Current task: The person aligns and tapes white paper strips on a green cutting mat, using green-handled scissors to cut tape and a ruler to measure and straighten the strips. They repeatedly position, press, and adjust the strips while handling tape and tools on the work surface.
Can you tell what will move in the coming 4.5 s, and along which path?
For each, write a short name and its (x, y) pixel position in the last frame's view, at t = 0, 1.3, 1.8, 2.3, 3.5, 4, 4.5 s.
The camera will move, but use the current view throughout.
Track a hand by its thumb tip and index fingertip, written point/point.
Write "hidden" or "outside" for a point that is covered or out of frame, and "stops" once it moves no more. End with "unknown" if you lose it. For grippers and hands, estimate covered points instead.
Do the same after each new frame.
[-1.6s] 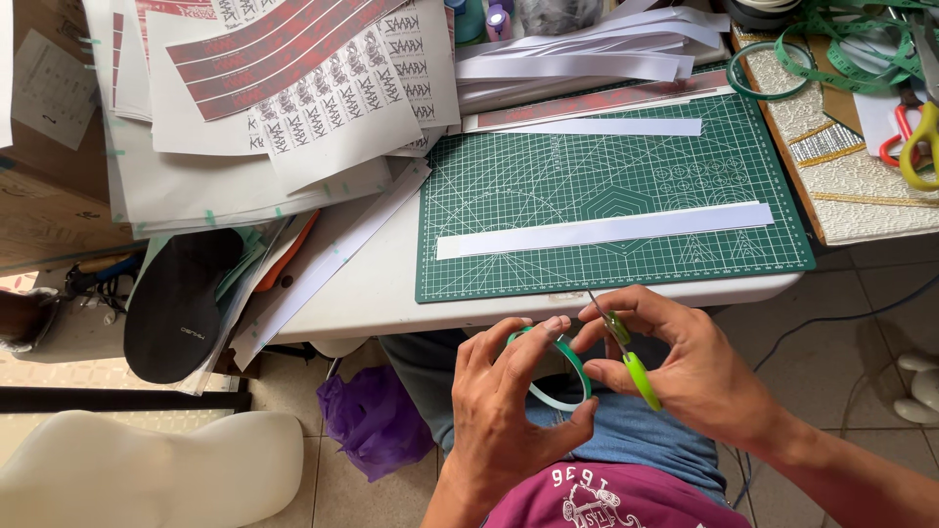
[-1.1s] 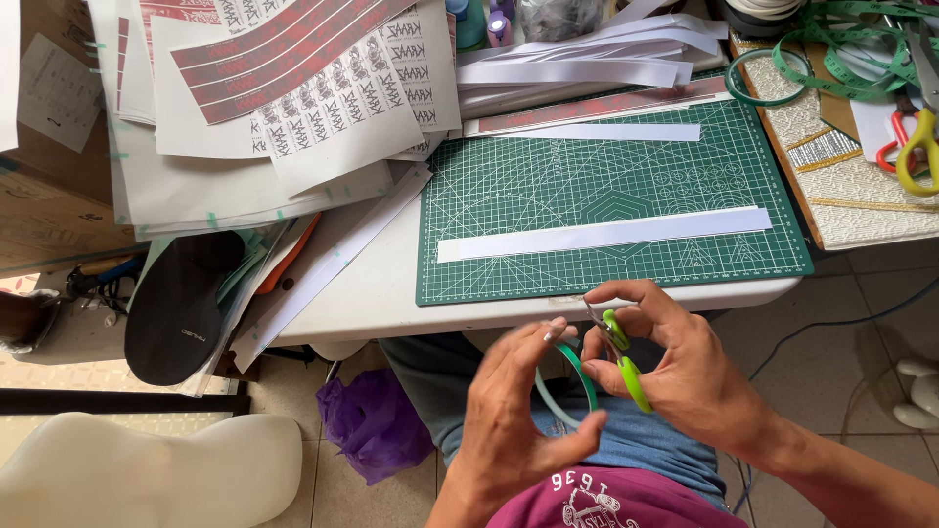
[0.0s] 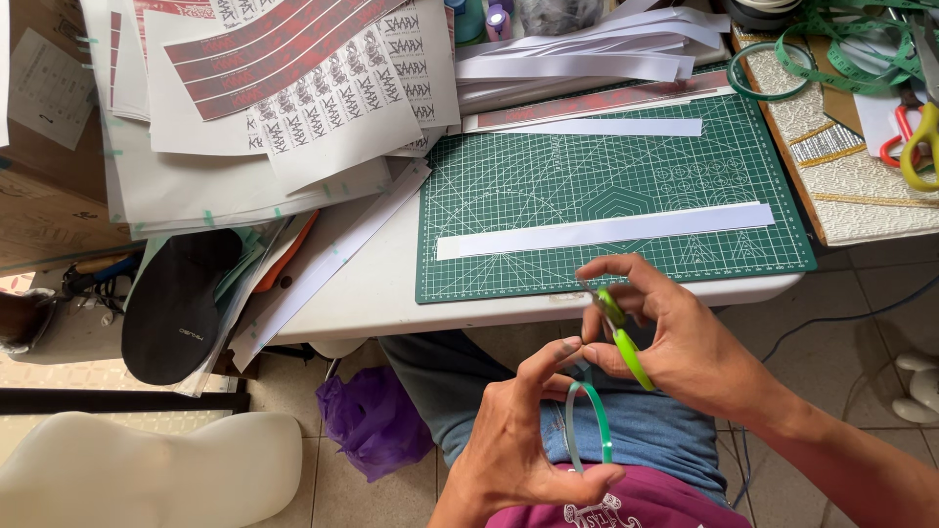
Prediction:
thin green tape roll: (588, 428) (573, 441) (574, 440) (574, 414) (586, 412) (586, 425) (566, 427)
green-handled scissors: (618, 331) (656, 394) (656, 391) (670, 346) (627, 326) (620, 332) (672, 381)
left hand: (613, 471)/(567, 337) (592, 489)/(550, 344) (593, 487)/(551, 343) (603, 462)/(536, 332) (617, 463)/(553, 343) (611, 479)/(547, 347) (585, 490)/(515, 347)
right hand: (588, 360)/(580, 278) (664, 455)/(607, 396) (661, 449)/(602, 393) (631, 396)/(605, 340) (592, 361)/(584, 254) (584, 369)/(571, 258) (678, 444)/(619, 388)

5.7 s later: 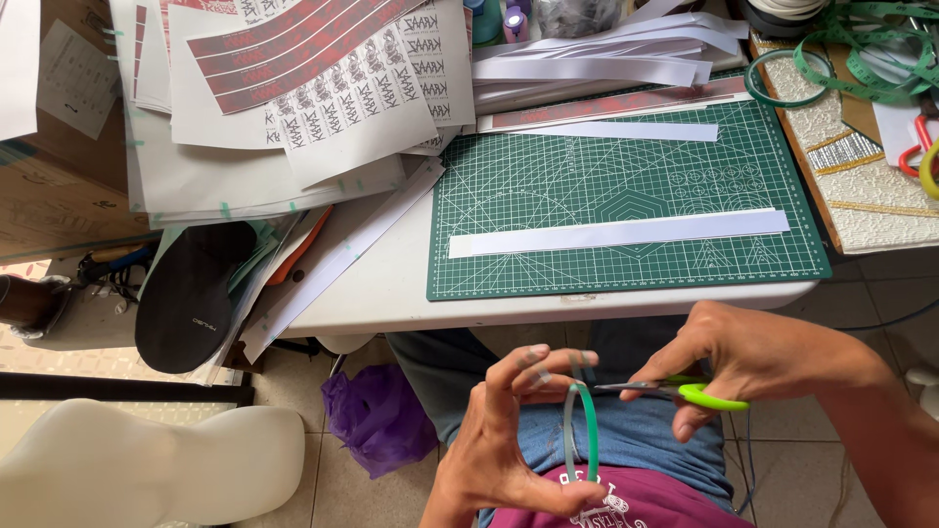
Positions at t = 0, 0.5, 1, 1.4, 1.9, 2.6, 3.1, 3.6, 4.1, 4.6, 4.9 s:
thin green tape roll: (581, 433) (558, 389) (536, 338) (508, 194) (507, 177) stops
green-handled scissors: (675, 389) (677, 288) (677, 266) (618, 176) (590, 169) stops
left hand: (603, 493)/(539, 345) (587, 436)/(506, 314) (567, 376)/(491, 287) (533, 213)/(498, 114) (555, 197)/(512, 115) (588, 246)/(570, 174) (645, 317)/(627, 268) (658, 338)/(629, 290) (666, 341)/(633, 291) stops
right hand: (684, 448)/(625, 395) (659, 324)/(668, 280) (653, 301)/(668, 253) (605, 185)/(614, 160) (586, 166)/(576, 151) (587, 171)/(590, 157) (663, 206)/(654, 188) (640, 203)/(638, 199) (617, 237)/(615, 229) stops

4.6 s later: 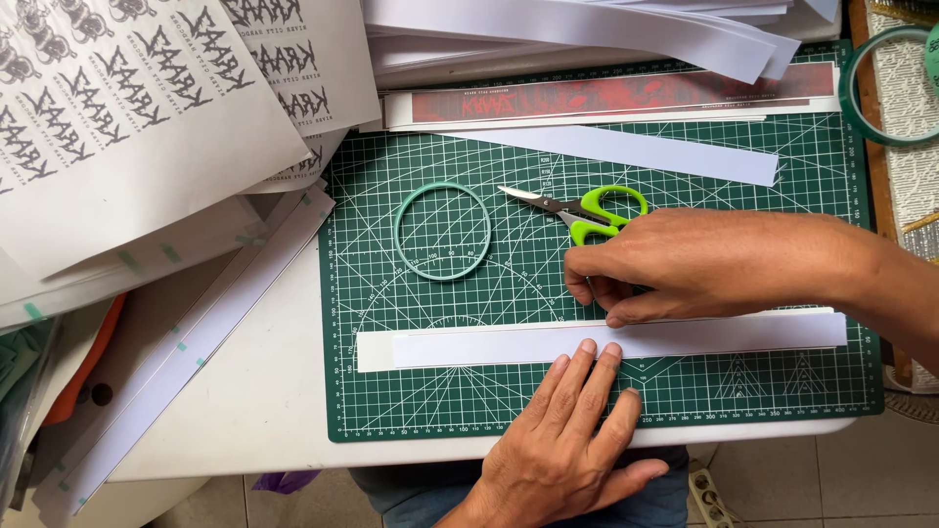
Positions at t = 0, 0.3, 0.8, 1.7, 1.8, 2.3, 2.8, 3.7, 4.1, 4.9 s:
left hand: (666, 471)/(626, 390) (665, 467)/(623, 388) (665, 466)/(622, 388) (664, 462)/(618, 386) (664, 462)/(618, 386) (678, 482)/(619, 384) (688, 504)/(619, 381) (685, 489)/(649, 368) (708, 493)/(690, 381) (822, 492)/(827, 386)
right hand: (607, 332)/(600, 304) (610, 336)/(598, 305) (610, 329)/(597, 305) (610, 329)/(599, 302) (606, 333)/(592, 301) (601, 334)/(590, 294) (617, 333)/(606, 278) (732, 389)/(727, 356) (727, 396)/(731, 356) (850, 343)/(835, 309)

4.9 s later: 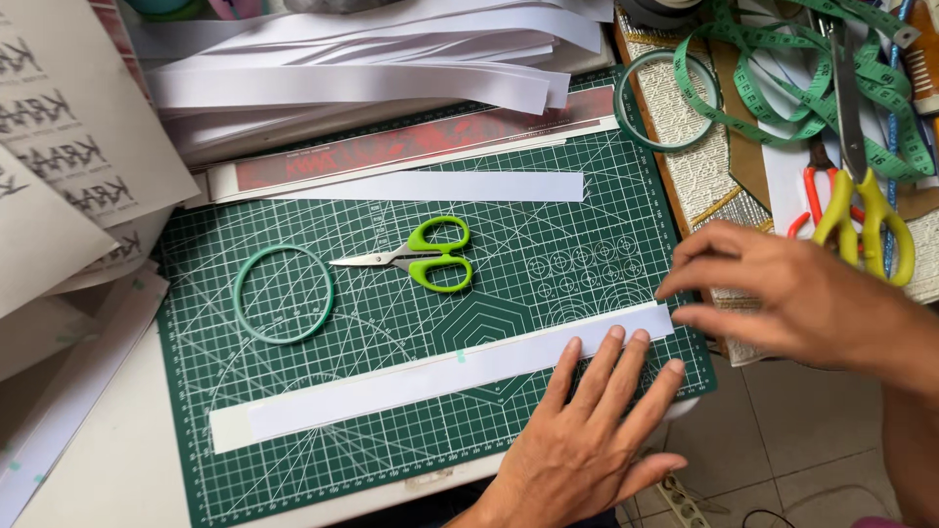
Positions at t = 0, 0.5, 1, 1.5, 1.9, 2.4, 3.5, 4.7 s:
left hand: (686, 471)/(674, 370) (688, 488)/(669, 377) (688, 494)/(671, 381) (692, 492)/(674, 380) (693, 493)/(674, 381) (697, 492)/(674, 370) (710, 506)/(686, 366) (705, 513)/(685, 370)
right hand: (695, 324)/(679, 294) (690, 371)/(672, 322) (694, 364)/(677, 319) (697, 362)/(680, 316) (695, 362)/(679, 318) (696, 360)/(680, 316) (645, 304)/(635, 282) (654, 323)/(650, 276)

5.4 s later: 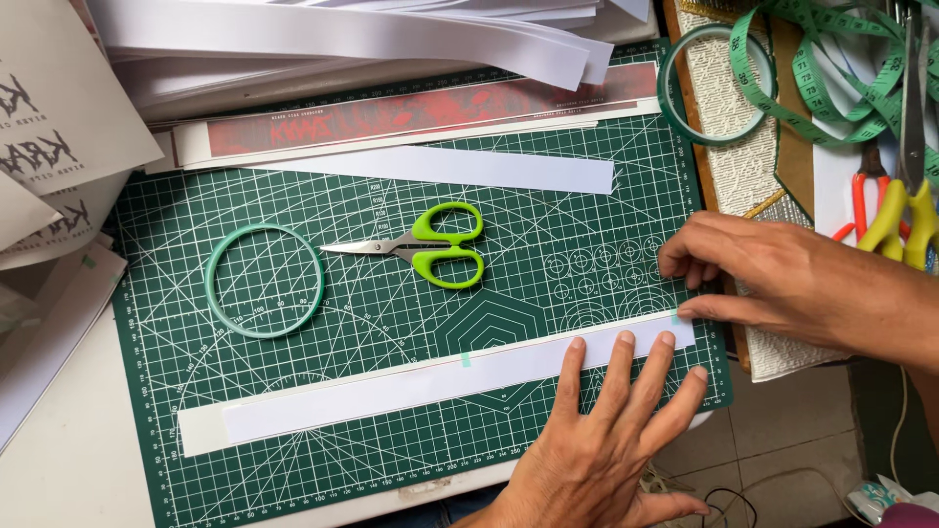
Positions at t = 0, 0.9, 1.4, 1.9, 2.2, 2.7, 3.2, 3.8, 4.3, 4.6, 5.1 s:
small green tape piece: hidden hidden hidden hidden hidden (308, 425) hidden hidden (314, 359) (295, 368) (294, 369)
left hand: (705, 521)/(693, 378) (706, 502)/(698, 362) (646, 494)/(628, 380) outside/(182, 459) outside/(199, 463) outside/(251, 479) outside/(206, 485) outside/(302, 429) outside/(309, 425) outside/(293, 414) outside/(287, 413)
right hand: (686, 323)/(678, 273) (725, 338)/(706, 294) (682, 334)/(673, 295) (607, 328)/(599, 301) (501, 376)/(491, 352) (320, 436)/(329, 396) (338, 393)/(352, 357) (319, 395)/(299, 344) (315, 368)/(305, 325) (290, 371)/(289, 328) (288, 369)/(286, 335)

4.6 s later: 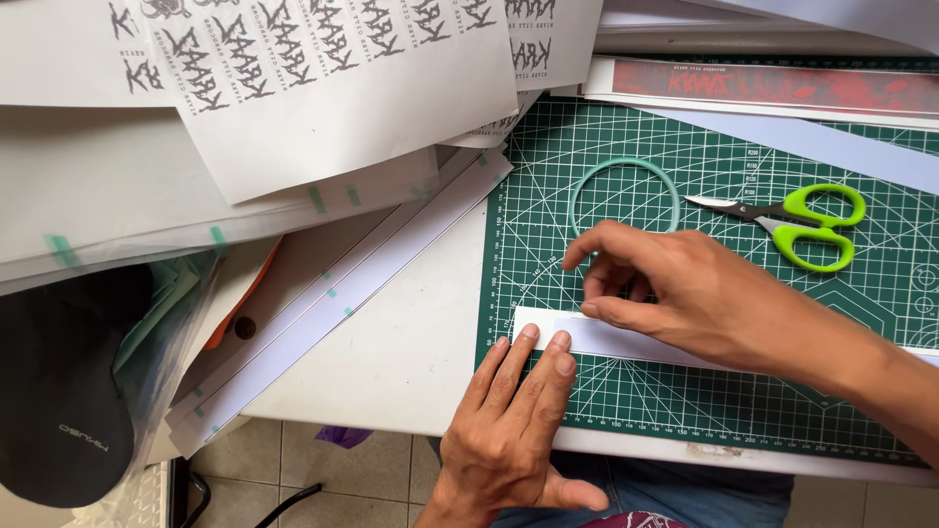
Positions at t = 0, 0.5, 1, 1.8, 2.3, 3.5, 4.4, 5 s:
right hand: (588, 309)/(576, 271) (588, 307)/(572, 277) (574, 315)/(559, 275) (571, 314)/(546, 280) (569, 328)/(548, 279) (575, 329)/(564, 270) (626, 383)/(587, 328) (621, 370)/(582, 319)

